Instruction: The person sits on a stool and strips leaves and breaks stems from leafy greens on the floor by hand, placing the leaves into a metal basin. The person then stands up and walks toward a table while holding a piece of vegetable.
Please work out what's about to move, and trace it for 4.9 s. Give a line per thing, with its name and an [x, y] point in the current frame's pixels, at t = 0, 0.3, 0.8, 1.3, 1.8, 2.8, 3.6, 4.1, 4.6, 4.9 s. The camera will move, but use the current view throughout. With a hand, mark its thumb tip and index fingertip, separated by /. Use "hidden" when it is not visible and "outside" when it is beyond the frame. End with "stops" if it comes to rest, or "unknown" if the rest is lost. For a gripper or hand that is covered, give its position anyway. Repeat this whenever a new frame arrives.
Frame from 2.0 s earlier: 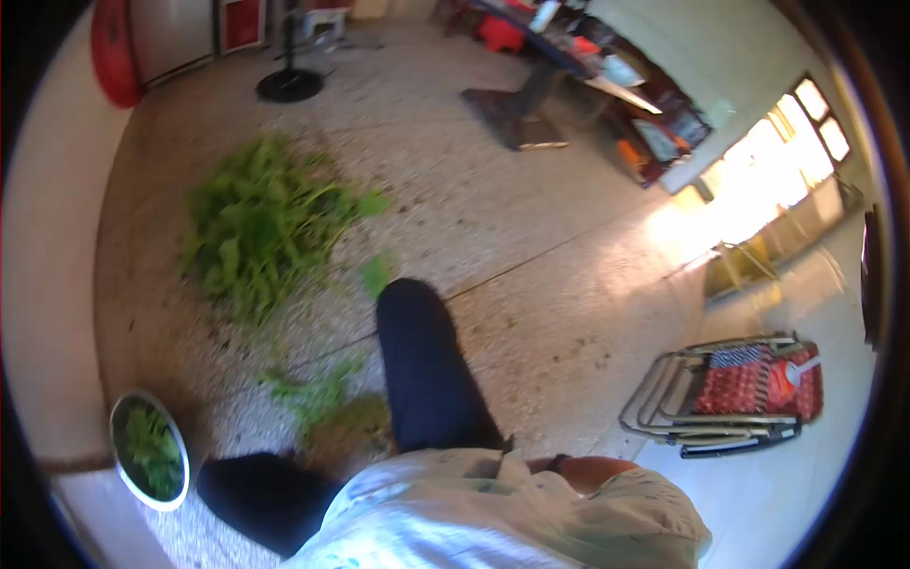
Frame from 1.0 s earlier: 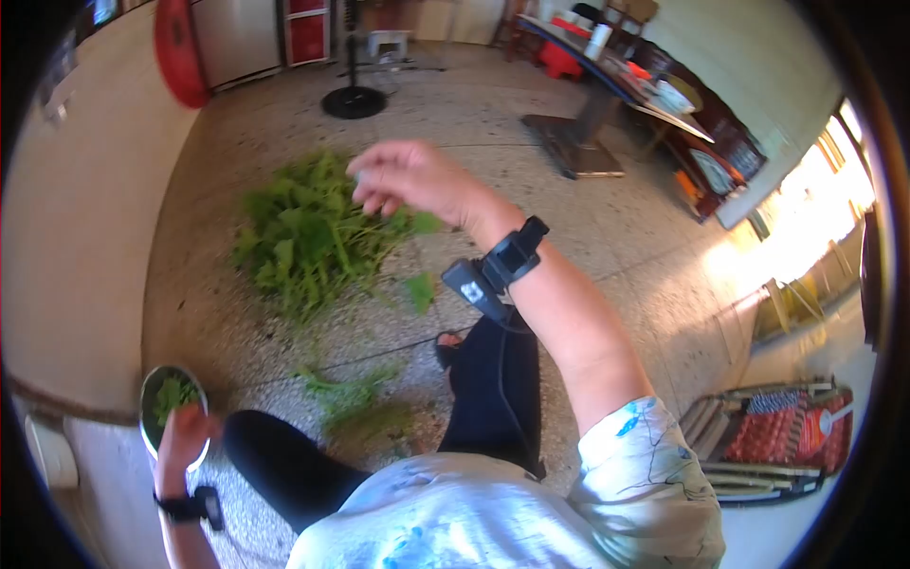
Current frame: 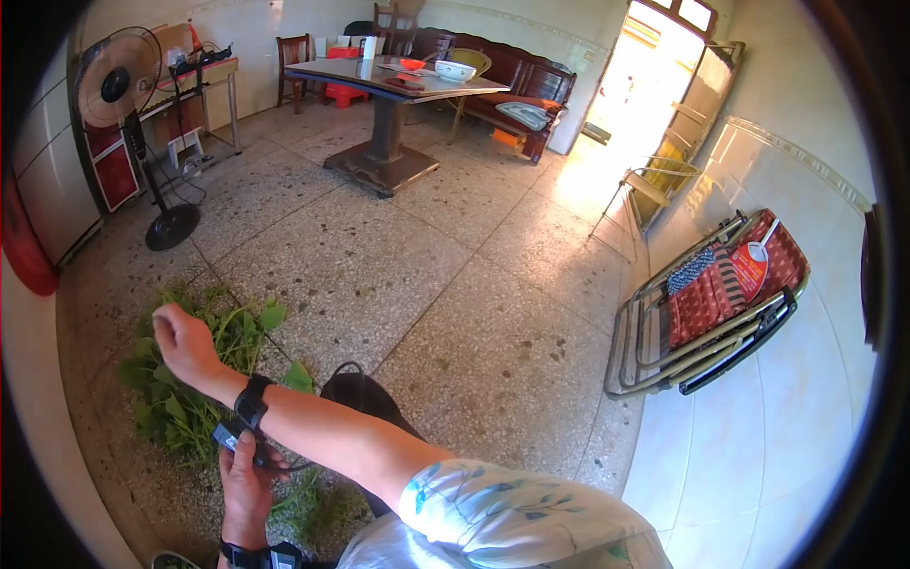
leafy green vine stem: hidden hidden hidden hidden hidden [211, 448] [244, 432] [155, 439] [164, 476] [165, 468]
left hand: [239, 432]/[255, 436] [246, 437]/[256, 437] [258, 442]/[262, 441] [114, 436]/[130, 424] [73, 417]/[77, 413] [211, 475]/[214, 474] [256, 475]/[258, 472] [183, 479]/[182, 468] [160, 485]/[155, 469] [166, 477]/[161, 458]
right hand: [156, 327]/[157, 321] [167, 307]/[167, 309] [187, 312]/[186, 325] [166, 407]/[170, 419] [167, 504]/[180, 516] [235, 301]/[226, 322] [222, 289]/[220, 292] [86, 348]/[91, 353] [177, 429]/[187, 445] [185, 421]/[192, 441]

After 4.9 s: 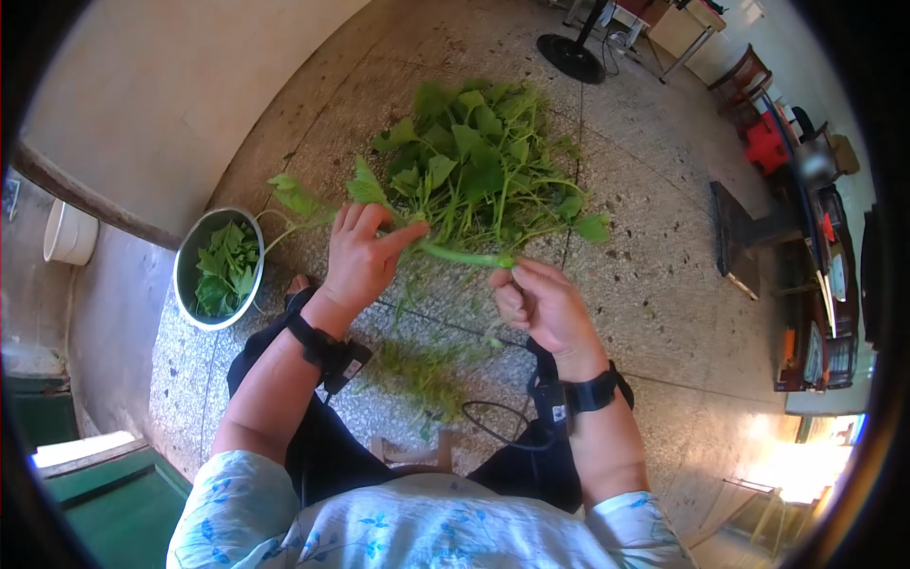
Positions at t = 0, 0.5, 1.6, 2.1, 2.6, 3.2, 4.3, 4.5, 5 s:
leafy green vine stem: [415, 243] [484, 287] [457, 292] [451, 310] [454, 326] [441, 337] [443, 334] [447, 335] [441, 360]
left hand: [394, 240]/[422, 226] [482, 280]/[487, 272] [448, 287]/[449, 282] [431, 290]/[444, 275] [440, 277]/[446, 270] [436, 271]/[447, 269] [435, 276]/[443, 270] [420, 268]/[428, 259] [431, 298]/[435, 294]
right hand: [522, 259]/[501, 281] [492, 286]/[481, 302] [477, 295]/[465, 276] [464, 290]/[455, 302] [459, 283]/[454, 302] [459, 290]/[450, 295] [474, 281]/[474, 284] [487, 285]/[490, 288] [446, 324]/[447, 316]

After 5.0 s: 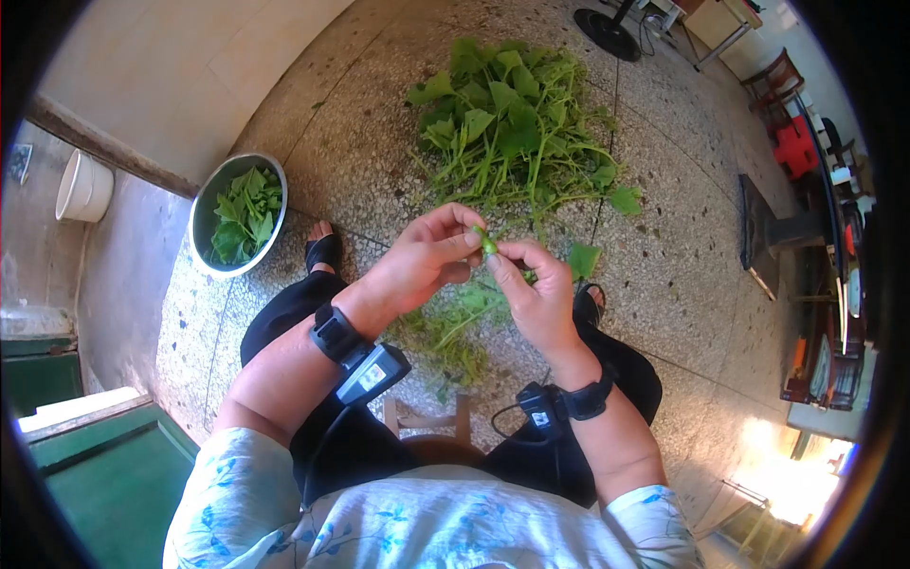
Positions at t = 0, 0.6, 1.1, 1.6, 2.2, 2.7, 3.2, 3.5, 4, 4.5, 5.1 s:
leafy green vine stem: [483, 302] [468, 299] [482, 322] [494, 330] [515, 338] [521, 345] [531, 345] [530, 347] [530, 344] [507, 294] [521, 322]
left hand: [479, 231]/[483, 227] [459, 257]/[455, 258] [467, 266]/[472, 273] [464, 268]/[465, 268] [487, 273]/[488, 270] [502, 270]/[499, 268] [509, 267]/[505, 265] [508, 275]/[510, 276] [507, 267]/[510, 267] [400, 191]/[398, 185] [299, 487]/[305, 482]
right hand: [492, 262]/[493, 253] [471, 255]/[471, 258] [495, 279]/[493, 287] [488, 275]/[489, 274] [509, 278]/[510, 280] [519, 280]/[522, 279] [528, 283]/[531, 282] [523, 285]/[528, 288] [526, 281]/[526, 286] [551, 227]/[545, 224] [571, 232]/[560, 246]

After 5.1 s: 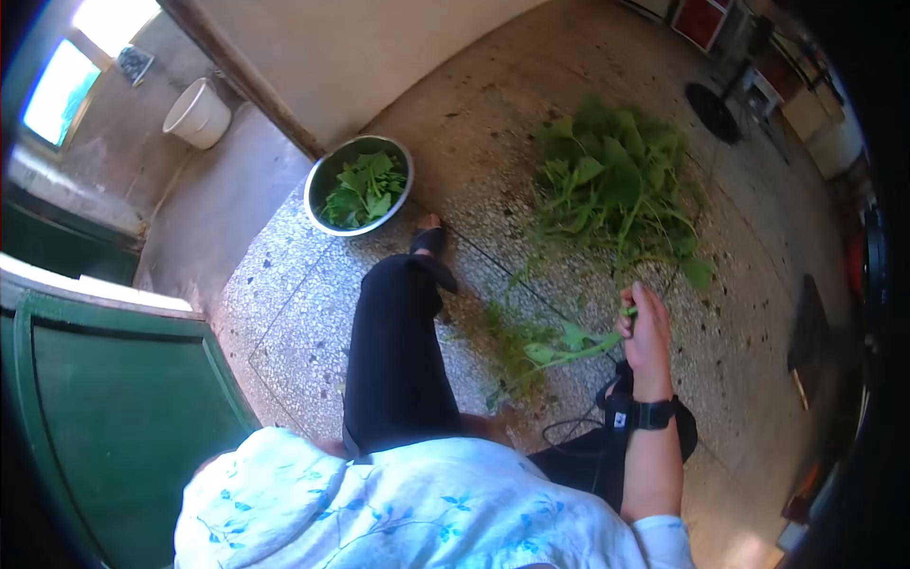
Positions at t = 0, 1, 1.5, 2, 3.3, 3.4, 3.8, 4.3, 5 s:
leafy green vine stem: [583, 347] [770, 371] [755, 291] [824, 325] [602, 238] [599, 237] [593, 250] [585, 278] [577, 242]
left hand: [326, 450]/[332, 448] [301, 313]/[317, 308] [766, 387]/[756, 400] [731, 375]/[720, 384] [576, 241]/[594, 233] [574, 238]/[596, 233] [569, 239]/[594, 236] [596, 248]/[601, 246] [551, 182]/[566, 202]

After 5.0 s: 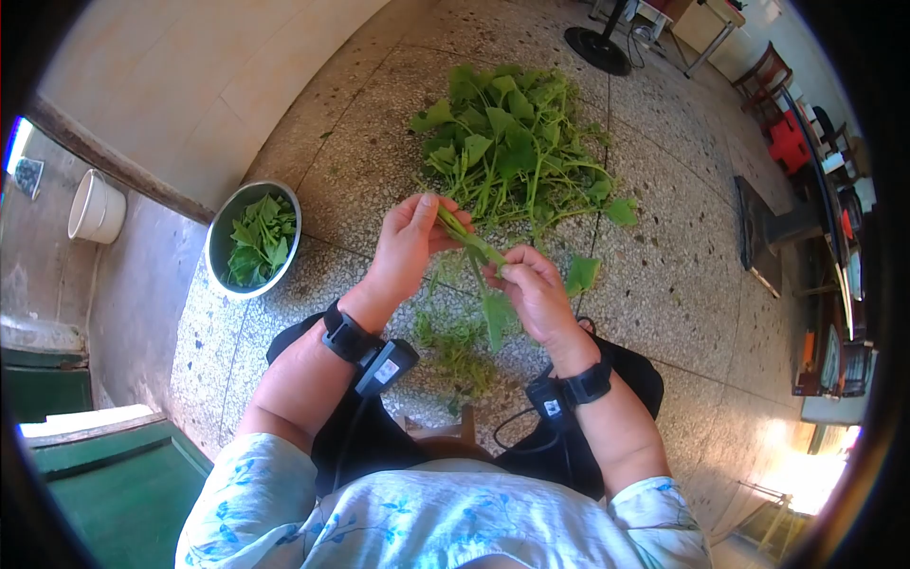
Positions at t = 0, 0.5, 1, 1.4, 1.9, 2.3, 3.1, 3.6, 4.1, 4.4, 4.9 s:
leafy green vine stem: [478, 249] [464, 237] [427, 210] [319, 192] [463, 257] [478, 247] [494, 288] [483, 294] [474, 266] [483, 260] [481, 277]
left hand: [430, 194]/[454, 209] [382, 177]/[407, 184] [291, 169]/[314, 166] [262, 173]/[281, 167] [457, 227]/[469, 236] [474, 258]/[467, 249] [458, 300]/[465, 282] [461, 305]/[470, 289] [465, 281]/[469, 273] [474, 261]/[479, 251] [475, 236]/[477, 244]
right hand: [506, 270]/[505, 269] [567, 260]/[563, 258] [627, 264]/[624, 265] [608, 266]/[596, 267] [472, 286]/[479, 258] [474, 283]/[483, 277] [538, 276]/[533, 277] [513, 275]/[517, 278] [496, 288]/[493, 295] [499, 273]/[492, 275] [476, 253]/[471, 260]

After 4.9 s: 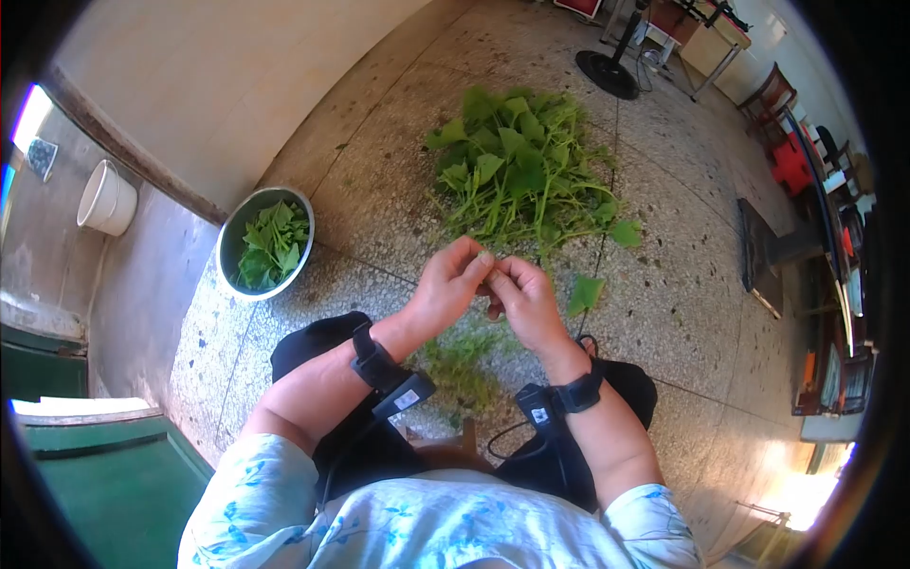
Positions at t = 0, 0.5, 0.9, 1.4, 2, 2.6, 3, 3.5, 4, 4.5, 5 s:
leafy green vine stem: [491, 296] [482, 263] [476, 255] [426, 220] [404, 245] [501, 274] [495, 278] [553, 276] [531, 291] [535, 288] [559, 271]
left hand: [486, 257]/[488, 265] [448, 220]/[465, 231] [427, 210]/[446, 219] [346, 175]/[366, 177] [410, 189]/[406, 198] [499, 278]/[496, 266] [491, 286]/[484, 279] [451, 264]/[457, 254] [478, 289]/[481, 283] [487, 285]/[491, 277] [436, 220]/[439, 220]
right hand: [487, 273]/[482, 279] [519, 269]/[513, 267] [553, 269]/[550, 262] [627, 271]/[622, 269] [506, 328]/[517, 309] [499, 275]/[500, 261] [498, 290]/[493, 265] [540, 259]/[539, 253] [503, 290]/[498, 286] [511, 277]/[507, 279] [549, 272]/[549, 264]

